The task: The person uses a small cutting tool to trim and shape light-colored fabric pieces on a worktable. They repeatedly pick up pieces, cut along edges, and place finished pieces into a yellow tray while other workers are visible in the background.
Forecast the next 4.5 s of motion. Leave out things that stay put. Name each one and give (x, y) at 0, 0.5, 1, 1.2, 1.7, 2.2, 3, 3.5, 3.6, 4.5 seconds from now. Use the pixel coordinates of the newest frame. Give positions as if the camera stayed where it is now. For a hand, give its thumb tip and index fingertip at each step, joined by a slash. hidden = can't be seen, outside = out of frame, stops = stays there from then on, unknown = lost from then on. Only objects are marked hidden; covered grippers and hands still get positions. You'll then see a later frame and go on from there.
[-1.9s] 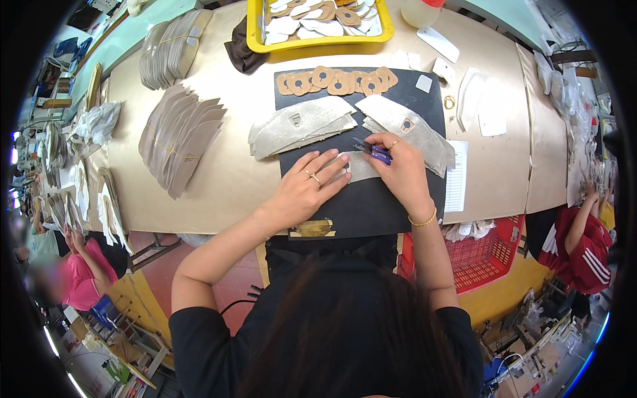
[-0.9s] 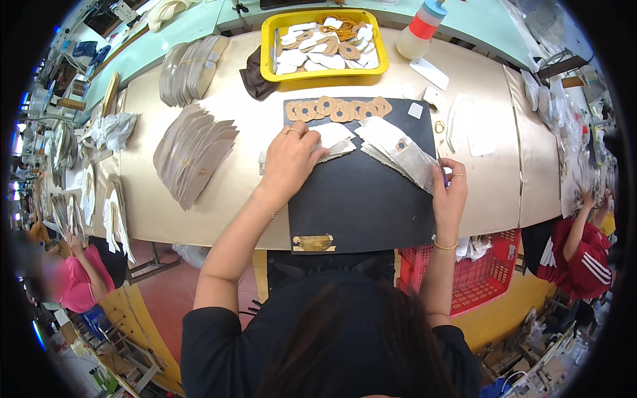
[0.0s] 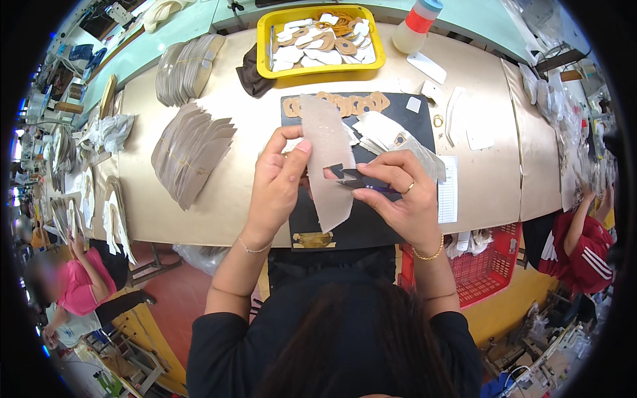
purple thread snips: (366, 181) (375, 189) (377, 192) (371, 188) (369, 188) (367, 183) (385, 190) (380, 184) (380, 184) (367, 189)
curved silver fabric piece with a hole: (326, 162) (339, 170) (341, 178) (344, 178) (347, 179) (349, 177) (347, 169) (347, 177) (346, 179) (346, 195)
left hand: (304, 143)/(308, 129) (339, 195)/(311, 126) (338, 194)/(333, 160) (339, 195)/(336, 161) (344, 198)/(340, 163) (345, 198)/(343, 163) (340, 195)/(337, 157) (338, 192)/(342, 161) (338, 193)/(342, 163) (343, 197)/(347, 172)
right hand: (355, 197)/(363, 168) (361, 200)/(367, 173) (364, 202)/(370, 182) (366, 198)/(373, 183) (366, 199)/(372, 180) (368, 195)/(371, 177) (371, 201)/(376, 180) (367, 198)/(376, 170) (366, 199)/(375, 173) (369, 200)/(375, 186)

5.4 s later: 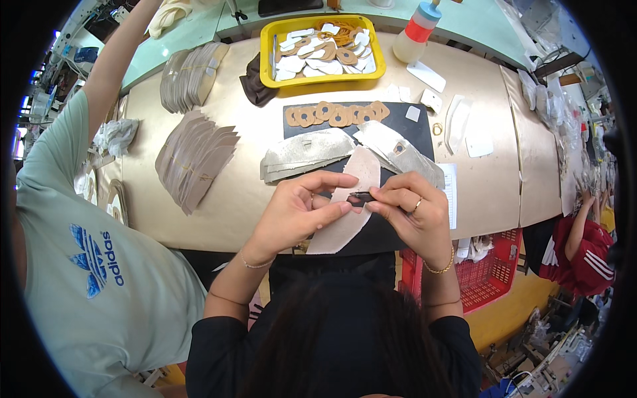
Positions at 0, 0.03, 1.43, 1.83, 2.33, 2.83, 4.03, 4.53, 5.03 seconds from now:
purple thread snips: (366, 197) (366, 196) (412, 217) (408, 178) (428, 182) (402, 201) (375, 212) (374, 213) (368, 218)
curved silver fabric piece with a hole: (349, 201) (350, 200) (333, 158) (362, 199) (358, 190) (352, 202) (360, 228) (359, 228) (352, 230)
small brown ring patch: (305, 115) (305, 115) (305, 115) (305, 115) (305, 115) (305, 115) (305, 112) (293, 109) (347, 179)
left hand: (345, 207)/(350, 184) (345, 207)/(350, 184) (330, 175)/(326, 140) (355, 212)/(362, 182) (347, 211)/(352, 175) (359, 212)/(356, 187) (307, 115)/(297, 99) (297, 110)/(293, 108) (344, 174)/(345, 167)
right hand: (370, 206)/(376, 195) (370, 206)/(376, 195) (375, 211)/(382, 202) (363, 190)/(391, 159) (395, 173)/(400, 152) (377, 201)/(373, 184) (367, 219)/(378, 212) (366, 218)/(377, 212) (367, 222)/(370, 215)

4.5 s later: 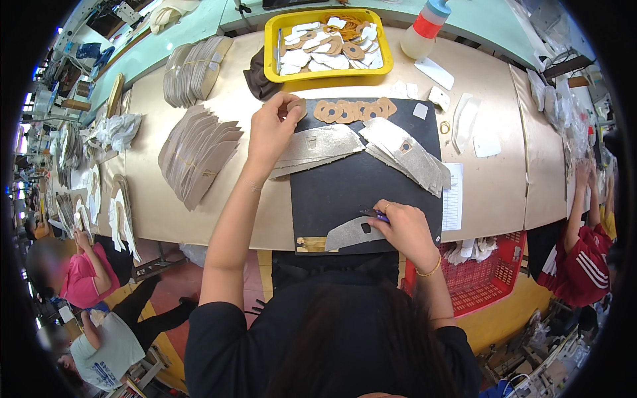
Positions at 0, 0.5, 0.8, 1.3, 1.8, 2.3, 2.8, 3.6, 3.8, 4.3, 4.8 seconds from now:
purple thread snips: (378, 215) (372, 220) (372, 221) (376, 221) (387, 216) (379, 191) stops
curved silver fabric piece with a hole: (362, 230) (355, 232) (353, 232) (355, 230) (351, 221) (350, 197) stops
small brown ring patch: (298, 108) (351, 181) (351, 195) stops
left hand: (301, 108)/(297, 106) (349, 175)/(349, 168) (350, 193)/(350, 184) (350, 232)/(347, 217) (339, 216)/(339, 202) (340, 196)/(339, 181) (339, 196)/(337, 181) (339, 196)/(337, 181) (338, 197)/(337, 181) (339, 196)/(337, 181) (338, 213)/(349, 203)
right hand: (369, 220)/(381, 214) (370, 224)/(374, 217) (369, 225)/(372, 218) (376, 223)/(373, 216) (373, 219)/(380, 211) (365, 196)/(378, 182) stops

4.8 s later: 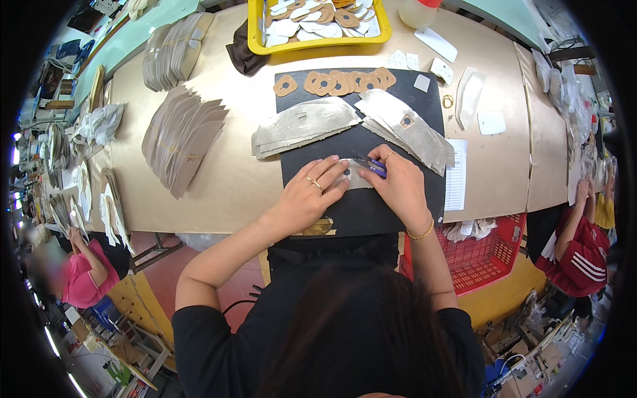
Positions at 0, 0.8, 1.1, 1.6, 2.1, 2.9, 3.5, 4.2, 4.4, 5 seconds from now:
purple thread snips: (373, 166) (450, 154) (449, 162) (397, 158) (387, 163) (367, 174) (366, 173) (384, 149) (381, 151) (388, 151)
curved silver fabric piece with a hole: (348, 173) (404, 136) (405, 129) (400, 124) stops
curved silver fabric piece with a hole: (303, 117) (303, 117) (303, 117) (320, 116) (243, 100) (288, 212) (303, 197) (298, 216) (296, 215) (304, 212)
small brown ring patch: (347, 174) (406, 138) (408, 131) hidden hidden hidden hidden hidden hidden hidden
left hand: (334, 193)/(346, 182) (288, 94)/(283, 80) (307, 127)/(303, 109) (307, 134)/(304, 127) (246, 102)/(252, 108) (315, 164)/(313, 147) (328, 183)/(333, 147) (352, 175)/(358, 138) stops
right hand: (362, 170)/(375, 160) (438, 143)/(436, 141) (441, 148)/(438, 144) (383, 150)/(383, 145) (377, 159)/(375, 152) (343, 191)/(365, 166) (356, 191)/(376, 173) (383, 161)/(397, 158) (382, 161)/(398, 157) (389, 158)/(402, 159)

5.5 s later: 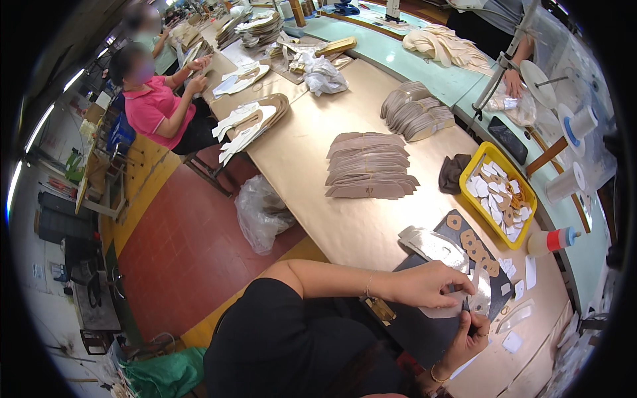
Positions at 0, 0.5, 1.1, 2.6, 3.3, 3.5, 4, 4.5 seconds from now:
curved silver fabric piece with a hole: (456, 301) (457, 304) (463, 263) (450, 298) stops
left hand: (453, 304)/(469, 292) (453, 306)/(469, 293) (449, 274)/(467, 262) (440, 304)/(458, 289) (440, 308)/(457, 294) (441, 308)/(458, 295) stops
right hand: (465, 312)/(467, 318) (469, 316)/(467, 324) (476, 319)/(476, 305) (450, 317)/(465, 308) stops

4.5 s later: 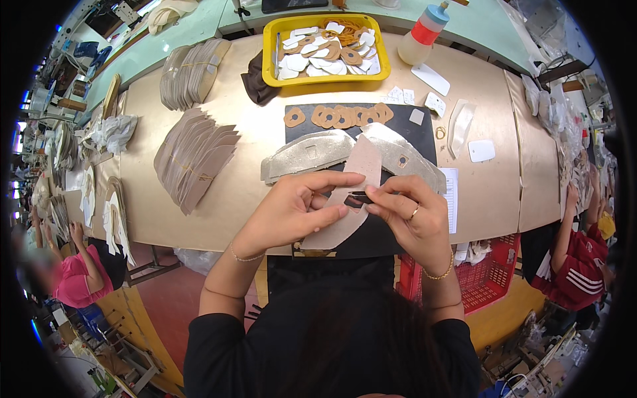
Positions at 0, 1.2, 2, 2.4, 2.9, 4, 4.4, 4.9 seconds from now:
purple thread snips: (363, 197) hidden (384, 219) (380, 220) (373, 227) (383, 200) (377, 193) (377, 194)
curved silver fabric piece with a hole: (350, 196) (334, 178) (356, 222) (350, 224) (344, 230) (352, 207) (349, 198) (350, 202)
small brown ring patch: (295, 116) (295, 116) (295, 120) (309, 143) (349, 195) stops
left hand: (346, 213)/(358, 181) (323, 196)/(329, 148) (295, 126)/(293, 110) (307, 139)/(310, 127) (341, 193)/(340, 181) (338, 209)/(337, 191) (335, 201)/(335, 186) (337, 207)/(336, 193)
right hand: (368, 209)/(369, 191) (373, 249)/(350, 234) (373, 221)/(378, 213) (375, 222)/(371, 215) (374, 230)/(362, 218) (368, 207)/(373, 189) (364, 197)/(369, 181) (366, 199)/(370, 183)

